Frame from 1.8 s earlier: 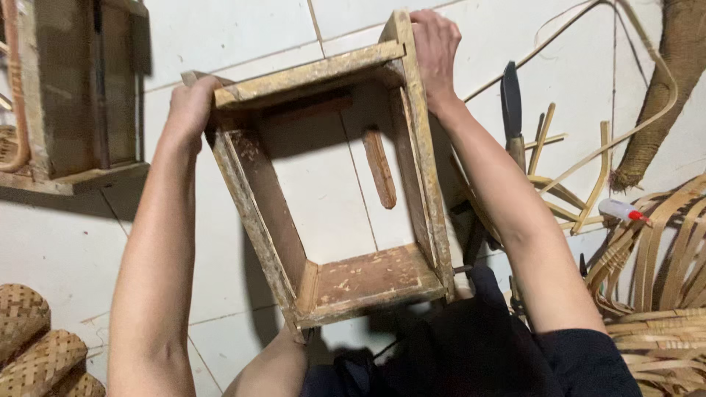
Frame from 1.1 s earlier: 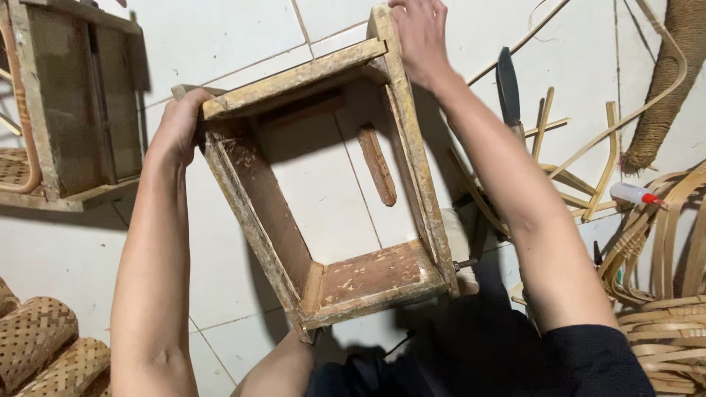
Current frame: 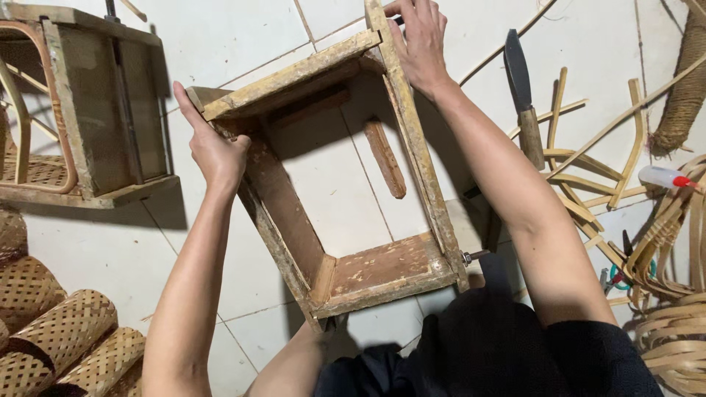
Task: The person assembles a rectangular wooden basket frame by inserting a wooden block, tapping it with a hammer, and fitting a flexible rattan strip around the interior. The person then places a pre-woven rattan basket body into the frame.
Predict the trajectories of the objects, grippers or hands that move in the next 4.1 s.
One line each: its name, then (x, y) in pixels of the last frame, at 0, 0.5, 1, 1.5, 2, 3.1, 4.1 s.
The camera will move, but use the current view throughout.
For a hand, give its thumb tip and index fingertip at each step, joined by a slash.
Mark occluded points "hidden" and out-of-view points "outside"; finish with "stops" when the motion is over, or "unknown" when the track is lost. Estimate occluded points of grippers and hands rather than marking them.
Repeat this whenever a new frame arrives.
rectangular wooden mold frame: (331, 171) (339, 176) (318, 166) (326, 168) (307, 156) (297, 136) (283, 139)
metal bolt with nut: (473, 256) (473, 256) (473, 256) (473, 256) hidden (461, 231) (457, 233)
left hand: (238, 140)/(169, 85) (232, 137)/(184, 93) (243, 173)/(179, 149) (309, 320)/(301, 297) (305, 315)/(306, 303) (302, 308)/(286, 276) (308, 321)/(287, 281)
right hand: (391, 24)/(390, 16) (396, 18)/outside (363, 125)/(354, 107) (492, 214)/(491, 209) (449, 261)/(446, 230) (494, 239)/(474, 228) (502, 236)/(472, 227)

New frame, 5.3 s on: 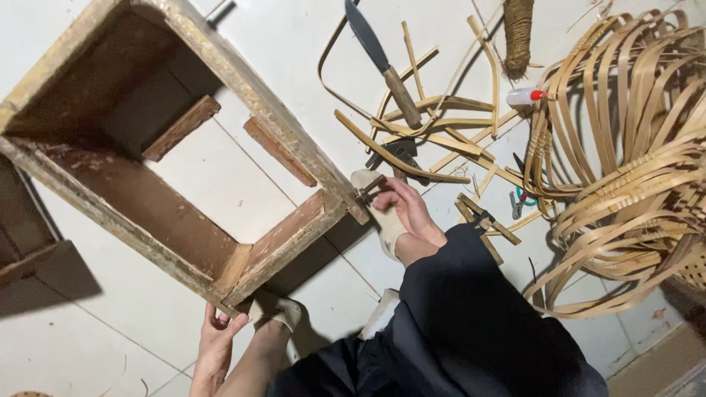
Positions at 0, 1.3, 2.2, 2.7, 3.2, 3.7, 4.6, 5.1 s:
rectangular wooden mold frame: (182, 146) (179, 157) (172, 153) (170, 154) (176, 147) (184, 150) (176, 146) (175, 144)
metal bolt with nut: (370, 187) (364, 193) (359, 188) (355, 198) hidden hidden (369, 182) (359, 191)
left hand: (246, 318)/(220, 289) (243, 321)/(220, 293) (240, 320)/(215, 296) (242, 322)/(218, 297) (247, 318)/(224, 297) (251, 309)/(243, 289) (249, 306)/(254, 294) (244, 312)/(245, 301)
right hand: (389, 171)/(373, 179) (383, 180)/(369, 179) (389, 181)/(372, 175) (370, 199)/(367, 192) (352, 189)/(355, 183) (357, 188)/(355, 180) (404, 170)/(411, 155) (382, 180)/(364, 168)

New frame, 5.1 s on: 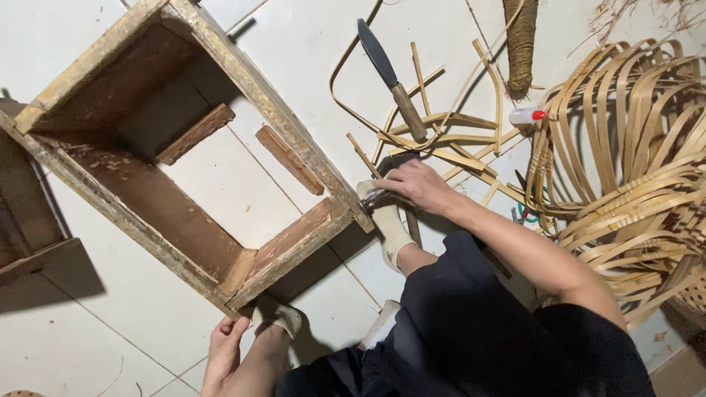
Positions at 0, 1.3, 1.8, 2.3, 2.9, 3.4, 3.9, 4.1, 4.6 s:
rectangular wooden mold frame: (190, 149) (219, 168) (250, 169) (250, 173) (236, 187) (256, 191) (263, 186) stops
dark metal socket wrench: (377, 196) hidden hidden hidden outside (262, 3) outside outside outside
left hand: (245, 319)/(247, 308) (263, 299)/(260, 284) (274, 307)/(270, 290) (235, 324)/(233, 275) (66, 132)/(78, 131) (81, 128)/(100, 138) (84, 123)/(106, 135) stops
right hand: (390, 193)/(373, 181) (371, 197)/(364, 194) (381, 221)/(378, 211) (406, 231)/(404, 220) (254, 6)/outside (236, 22)/(240, 22) (248, 15)/(251, 14) (246, 23)/(251, 25) (219, 22)/(220, 12)

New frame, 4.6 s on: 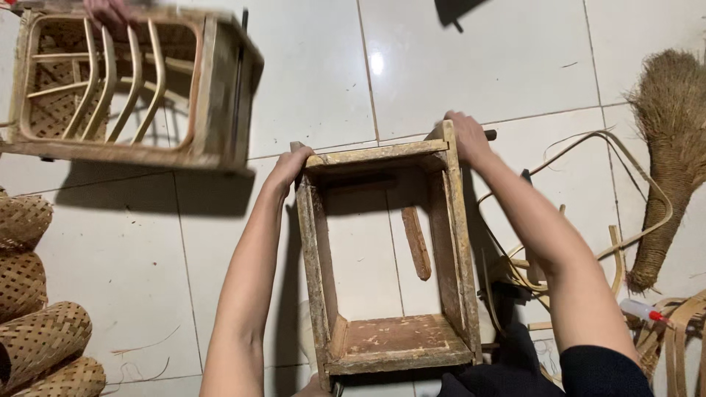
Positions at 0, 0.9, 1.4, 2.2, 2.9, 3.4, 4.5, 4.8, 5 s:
rectangular wooden mold frame: (386, 256) (382, 229) (381, 228) (382, 229) (383, 227) (381, 222) (382, 208) stops
light brown wooden corner block: (416, 243) (416, 243) (416, 243) (416, 243) (416, 243) (416, 243) (416, 243) (414, 239) (417, 262)
dark metal socket wrench: (477, 137) (479, 130) (477, 130) (475, 130) (476, 133) (476, 133) (502, 142) (517, 166) (502, 161)
left hand: (310, 152)/(309, 159) (313, 144)/(315, 153) (311, 145)/(311, 151) (312, 145)/(316, 152) (312, 147)/(316, 157) (310, 148)/(315, 158) (348, 157)/(369, 131) (409, 227)/(408, 194) (410, 240)/(413, 218)
right hand: (435, 136)/(435, 129) (438, 127)/(441, 125) (449, 111)/(448, 106) (433, 129)/(434, 129) (438, 128)/(447, 133) (440, 127)/(451, 140) (472, 140)/(478, 131) (493, 169)/(497, 154) (496, 167)/(498, 152)

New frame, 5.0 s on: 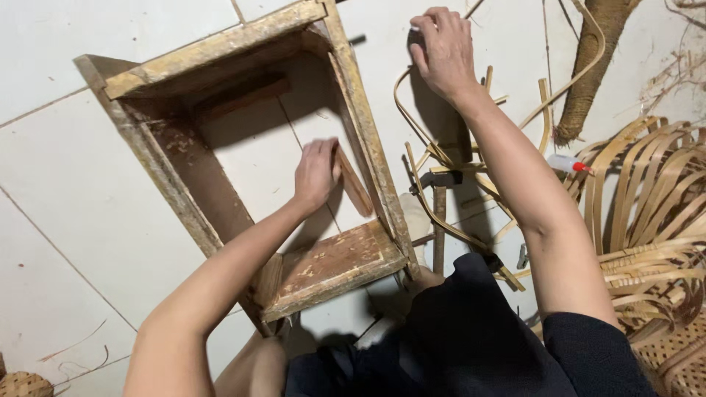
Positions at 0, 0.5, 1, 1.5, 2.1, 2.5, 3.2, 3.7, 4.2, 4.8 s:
light brown wooden corner block: (352, 182) (386, 237) (384, 238) (376, 243) (354, 230) (380, 234) (378, 228) (381, 231) (387, 233) (385, 239)
reddish brown wooden corner block: (243, 97) (243, 97) (243, 97) (243, 97) (243, 97) (243, 97) (243, 97) (243, 97) (238, 104) (245, 123)
dark metal socket wrench: (425, 40) (440, 43) stops
left hand: (335, 165)/(333, 137) (387, 268)/(390, 242) (370, 260)/(369, 240) (386, 248)/(377, 238) (326, 233)/(340, 213) (304, 194)/(313, 178) (385, 253)/(381, 238) (383, 239)/(387, 230) (378, 236)/(378, 211) (284, 175)/(258, 152)
right hand: (420, 48)/(420, 27) (401, 161)/(396, 149) (409, 278)/(394, 246) (373, 252)/(367, 227) (400, 261)/(392, 245) (380, 283)/(387, 245) (410, 257)/(387, 244) (387, 214)/(365, 204) (286, 102)/(275, 94) (281, 117)/(287, 116)

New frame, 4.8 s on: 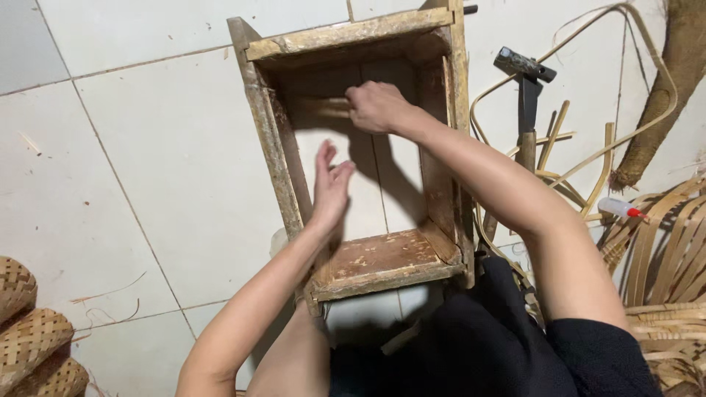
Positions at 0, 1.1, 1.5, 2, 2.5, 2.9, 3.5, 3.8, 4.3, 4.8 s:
reddish brown wooden corner block: (325, 107) (333, 120) (369, 139) (372, 138) (372, 139) (373, 139) (375, 140) (363, 121) (375, 142) (370, 145)
left hand: (355, 163)/(331, 137) (317, 143)/(332, 137) (358, 161)/(337, 117) (378, 173)/(360, 130) (371, 169)/(357, 129) (372, 171)/(357, 132) (370, 167)/(355, 135) (360, 151)/(345, 128) (368, 174)/(352, 139) (359, 170)/(351, 138)
right hand: (354, 108)/(358, 108) (377, 112)/(368, 93) (402, 119)/(391, 114) (377, 147)/(376, 146) (377, 147)/(379, 151) (377, 146)/(380, 148) (377, 152)/(380, 152) (368, 194)/(377, 201) (396, 124)/(403, 131) (358, 204)/(365, 212)

